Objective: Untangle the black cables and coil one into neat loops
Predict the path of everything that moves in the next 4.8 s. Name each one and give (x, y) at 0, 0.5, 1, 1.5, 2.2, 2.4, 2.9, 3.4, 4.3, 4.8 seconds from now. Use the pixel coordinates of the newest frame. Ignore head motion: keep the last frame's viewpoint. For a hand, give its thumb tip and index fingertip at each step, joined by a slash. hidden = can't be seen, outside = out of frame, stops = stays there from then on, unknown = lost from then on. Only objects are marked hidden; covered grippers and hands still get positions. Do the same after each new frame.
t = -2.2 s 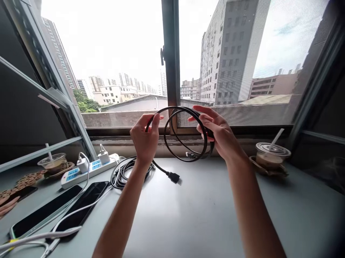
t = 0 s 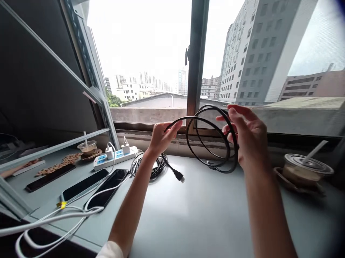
black HDMI cable: (209, 140) (208, 139) (204, 134) (211, 157) (206, 144) (206, 140) (202, 129) (203, 132) (206, 141) (195, 144)
left hand: (184, 123)/(176, 139) (185, 119)/(182, 140) (189, 119)/(182, 136) (194, 130)/(188, 140) (213, 157)/(215, 183) (212, 157)/(216, 172) (187, 124)/(187, 133) (187, 129)/(187, 137) (192, 125)/(194, 132) (190, 121)/(193, 135)
right hand: (227, 110)/(224, 109) (218, 121)/(214, 110) (217, 124)/(217, 110) (205, 135)/(201, 123) (202, 134)/(204, 117) (206, 131)/(212, 114) (217, 120)/(226, 109) (220, 118)/(224, 108) (212, 121)/(213, 116) (206, 129)/(207, 122)

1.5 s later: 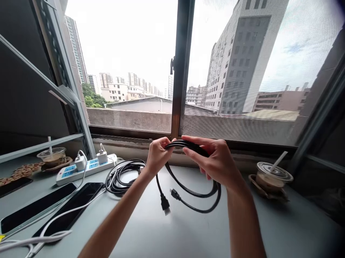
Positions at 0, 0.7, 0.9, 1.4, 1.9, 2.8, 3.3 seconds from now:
black HDMI cable: (191, 172) (186, 159) (187, 154) (184, 141) (184, 145) (186, 156) (175, 158)
left hand: (176, 142)/(170, 152) (194, 170)/(195, 199) (194, 170)/(197, 187) (169, 136)/(169, 144) (167, 143)/(168, 150) (173, 138)/(175, 145) (169, 136)/(173, 149)
right hand: (185, 151)/(182, 137) (180, 151)/(182, 134) (184, 148)/(190, 131) (198, 133)/(207, 122) (200, 132)/(205, 121) (193, 135)/(194, 129) (186, 143)/(188, 135)

